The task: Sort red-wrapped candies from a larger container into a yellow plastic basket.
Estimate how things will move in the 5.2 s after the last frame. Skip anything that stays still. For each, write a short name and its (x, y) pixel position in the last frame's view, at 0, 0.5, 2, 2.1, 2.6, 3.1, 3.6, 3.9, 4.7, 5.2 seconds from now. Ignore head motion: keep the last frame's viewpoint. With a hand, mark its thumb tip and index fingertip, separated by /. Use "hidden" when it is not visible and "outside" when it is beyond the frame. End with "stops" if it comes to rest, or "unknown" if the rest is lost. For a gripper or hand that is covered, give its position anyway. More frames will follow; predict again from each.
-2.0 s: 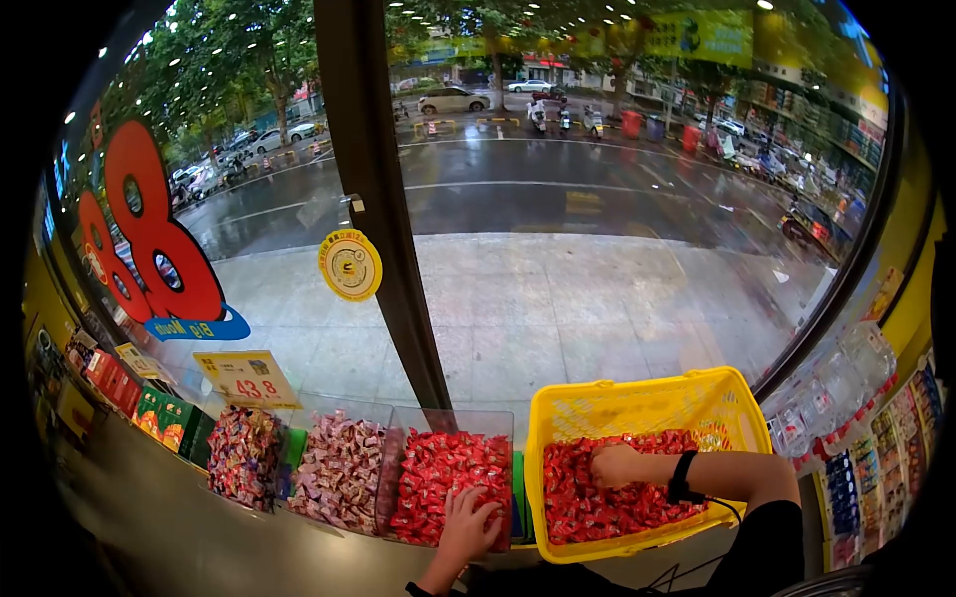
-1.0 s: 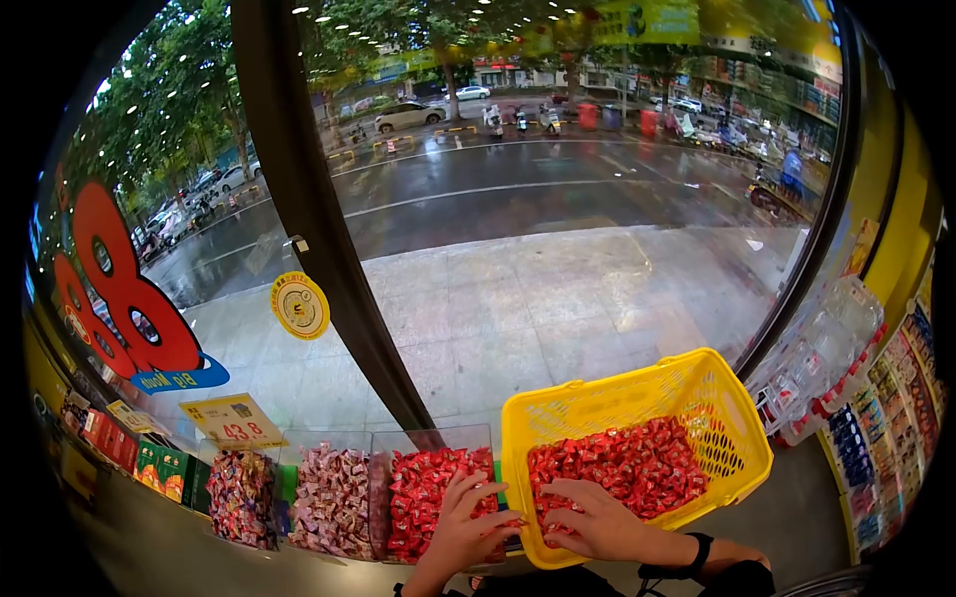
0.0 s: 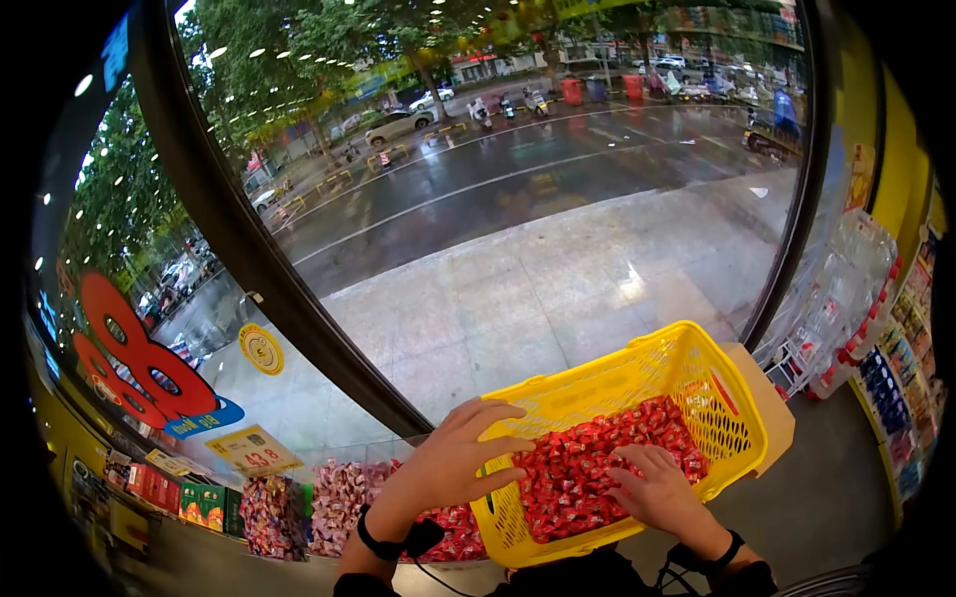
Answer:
left hand: (518, 473)/(527, 449) (606, 480)/(614, 461) (557, 515)/(551, 500) (518, 505)/(508, 493) (448, 536)/(438, 530) (442, 514)/(438, 500) (541, 512)/(526, 487) (542, 512)/(526, 489) (516, 519)/(502, 516) (422, 542)/(415, 542)
right hand: (616, 492)/(615, 476) (629, 492)/(633, 478) (593, 503)/(594, 498) (594, 500)/(596, 494) (588, 508)/(587, 501) (592, 474)/(591, 459) (604, 474)/(594, 462) (602, 470)/(602, 465) (592, 536)/(585, 518) (612, 517)/(609, 508)

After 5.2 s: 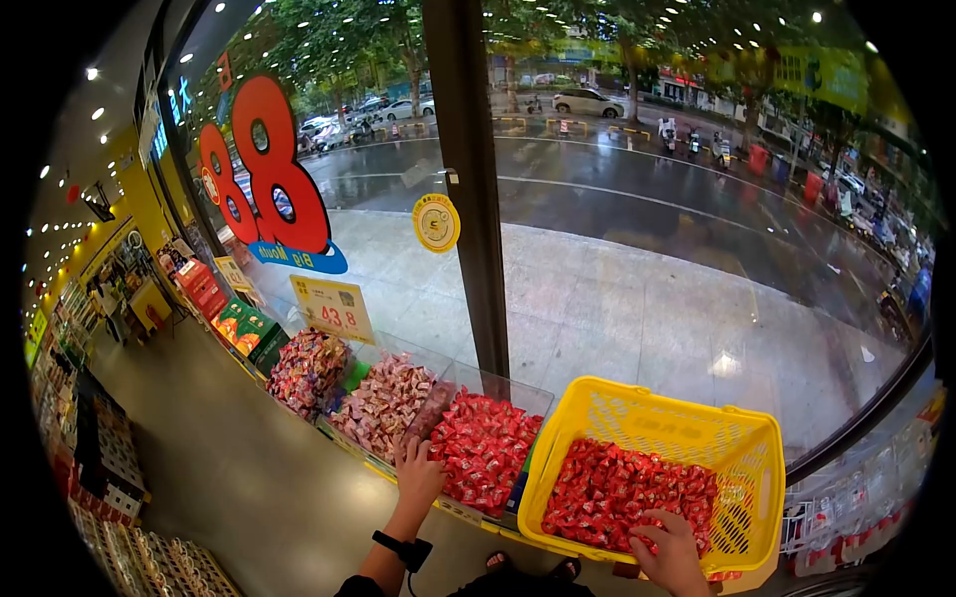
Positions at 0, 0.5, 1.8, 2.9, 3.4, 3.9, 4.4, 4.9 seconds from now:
red-wrapped candy: hidden hidden hidden (583, 494) (467, 443) hidden hidden hidden
left hand: (444, 471)/(438, 468) (489, 461)/(491, 444) (587, 512)/(587, 491) (573, 511)/(576, 490) (480, 451)/(472, 445) (492, 463)/(485, 452) (520, 461)/(516, 447) (577, 521)/(579, 506)
right hand: (634, 541)/(637, 532) (648, 536)/(649, 523) (630, 501)/(636, 491) (581, 511)/(590, 498) (608, 519)/(614, 493) (616, 522)/(626, 507) (617, 503)/(628, 491) (591, 524)/(587, 506)

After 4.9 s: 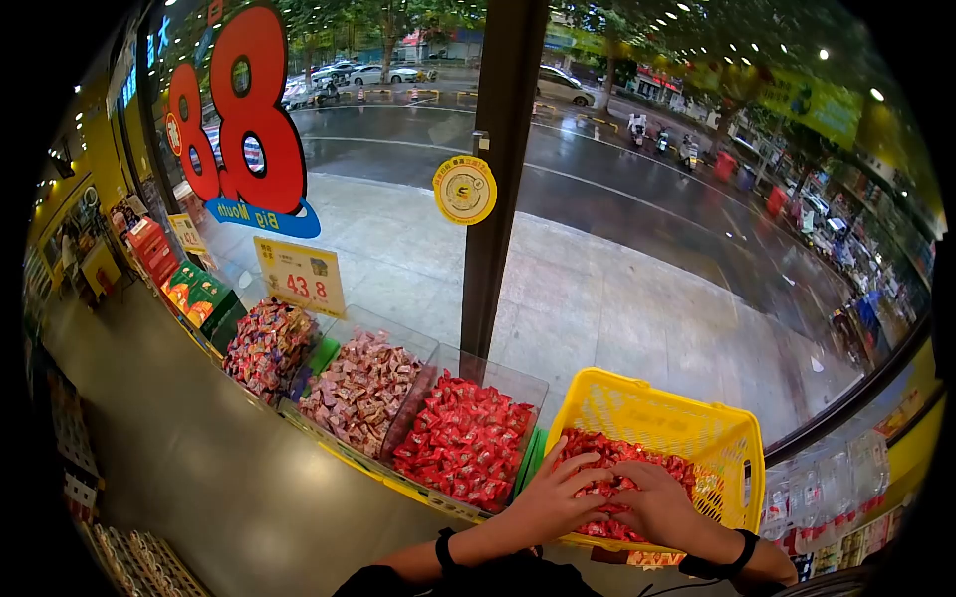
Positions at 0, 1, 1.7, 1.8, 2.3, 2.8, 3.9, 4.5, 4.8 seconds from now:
left hand: (600, 516)/(602, 501) (465, 440)/(456, 424) (724, 471)/(734, 457) (699, 482)/(708, 467) (623, 514)/(626, 498) (708, 494)/(707, 488) (604, 508)/(613, 490) (477, 429)/(467, 428) (481, 440)/(477, 409)
right hand: (612, 518)/(608, 501) (626, 535)/(633, 525) (721, 520)/(727, 511) (719, 519)/(725, 511) (715, 523)/(722, 514) (717, 523)/(725, 510) (618, 511)/(627, 502) (607, 513)/(611, 500) (607, 510)/(609, 501)

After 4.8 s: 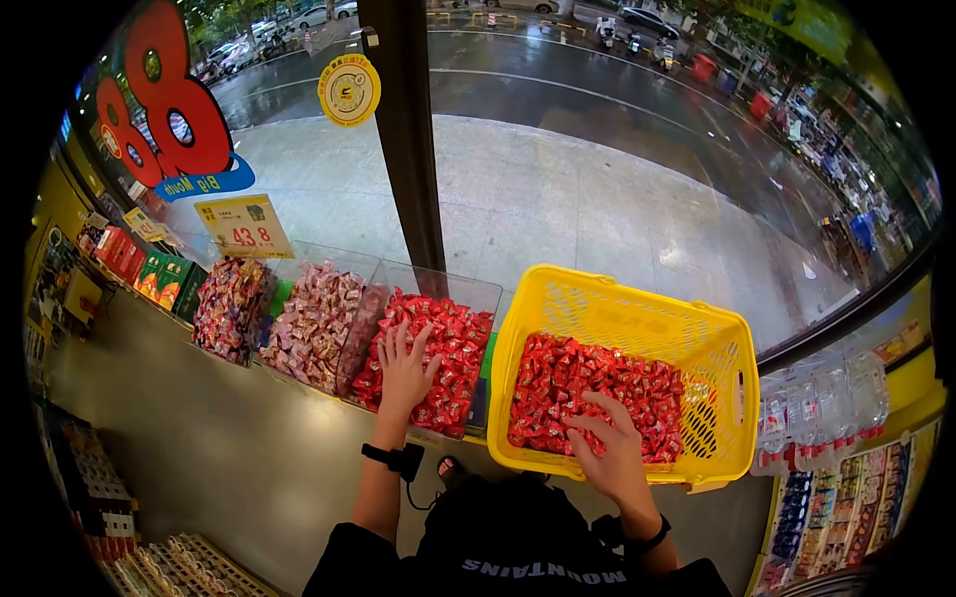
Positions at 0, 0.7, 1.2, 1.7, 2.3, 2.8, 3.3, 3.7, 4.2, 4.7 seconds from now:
red-wrapped candy: hidden hidden hidden (548, 371) (515, 407) (530, 411) (524, 414) (527, 411) (412, 361) hidden
left hand: (439, 358)/(428, 326) (451, 374)/(440, 340) (452, 374)/(438, 340) (451, 373)/(441, 342) (505, 416)/(502, 401) (519, 413)/(522, 407) (511, 411)/(511, 407) (516, 416)/(519, 401) (425, 366)/(415, 362) (434, 370)/(424, 361)
right hand: (571, 433)/(572, 423) (584, 395)/(582, 372) (545, 397)/(543, 379) (551, 396)/(559, 382) (526, 420)/(530, 404) (530, 425)/(536, 412) (532, 430)/(539, 409) (531, 419)/(531, 404) (560, 391)/(562, 374) (571, 378)/(572, 372)

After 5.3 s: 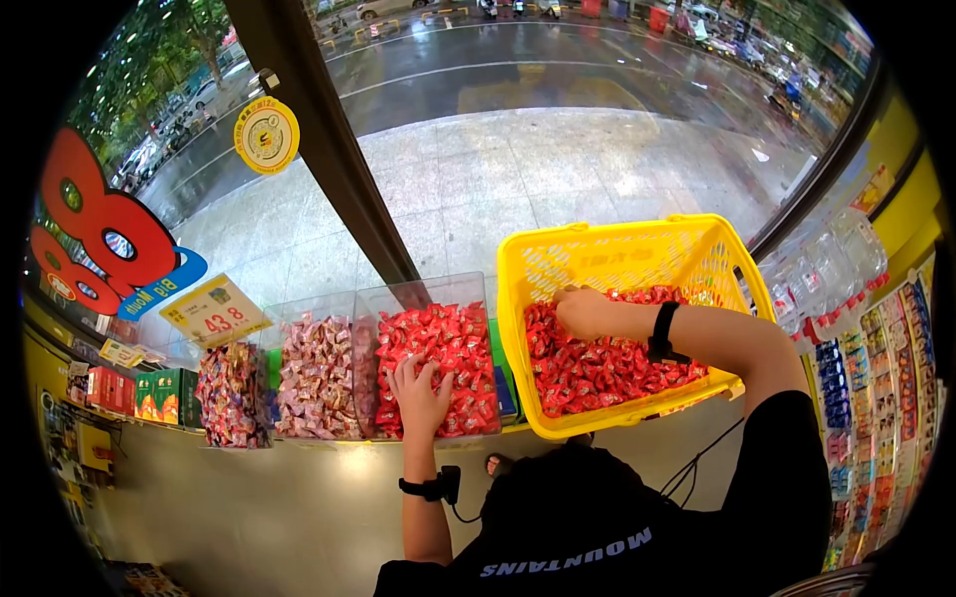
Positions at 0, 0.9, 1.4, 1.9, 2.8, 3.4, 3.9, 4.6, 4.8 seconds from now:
red-wrapped candy: hidden (521, 415) (481, 408) hidden hidden hidden hidden hidden hidden
left hand: (448, 377)/(435, 364) (515, 423)/(516, 408) (478, 413)/(474, 403) (455, 369)/(449, 342) (685, 373)/(703, 343) (625, 371)/(635, 341) (614, 341)/(611, 332) (652, 343)/(650, 332) (675, 337)/(669, 324)
right hand: (573, 327)/(573, 324) (543, 420)/(537, 403) (533, 426)/(527, 407) (621, 403)/(620, 383) (741, 336)/(747, 318) (741, 338)/(743, 321) stops

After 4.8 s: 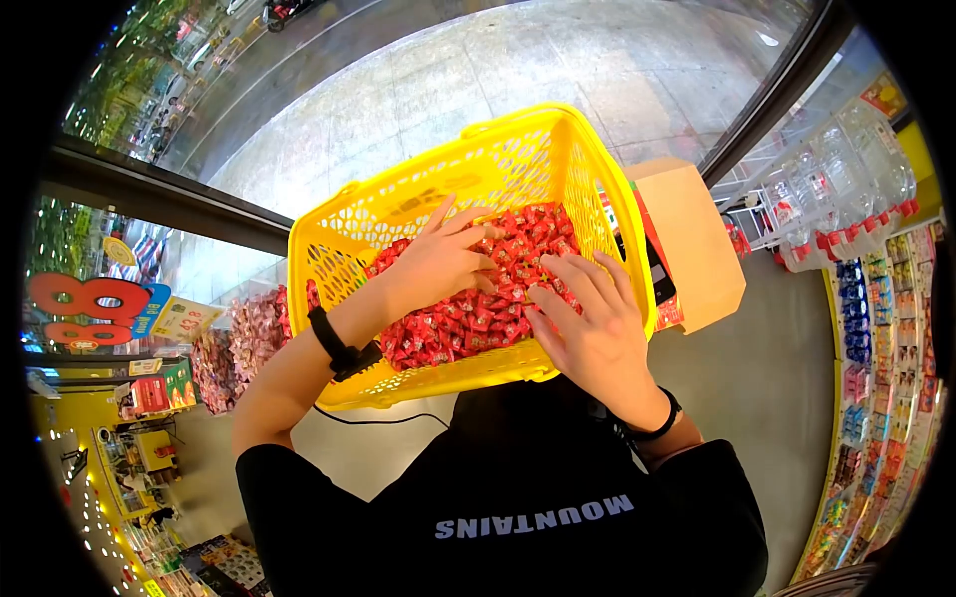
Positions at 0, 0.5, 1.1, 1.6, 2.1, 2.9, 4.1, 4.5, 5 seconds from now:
red-wrapped candy: (491, 275) (453, 325) (347, 370) (300, 351) hidden hidden hidden hidden hidden
left hand: (488, 293)/(488, 274) (445, 354)/(448, 313) (348, 383)/(338, 361) (307, 349)/(301, 347) (322, 346)/(315, 349) (308, 373)/(291, 358) (313, 343)/(304, 329) (295, 331)/(287, 319) (312, 333)/(295, 304)
right hand: (537, 312)/(542, 291) (457, 338)/(463, 310) (357, 381)/(351, 364) (420, 296)/(424, 274) (448, 285)/(441, 273) (297, 380)/(290, 369) (430, 297)/(425, 288) (424, 287)/(425, 278) (281, 349)/(275, 339)

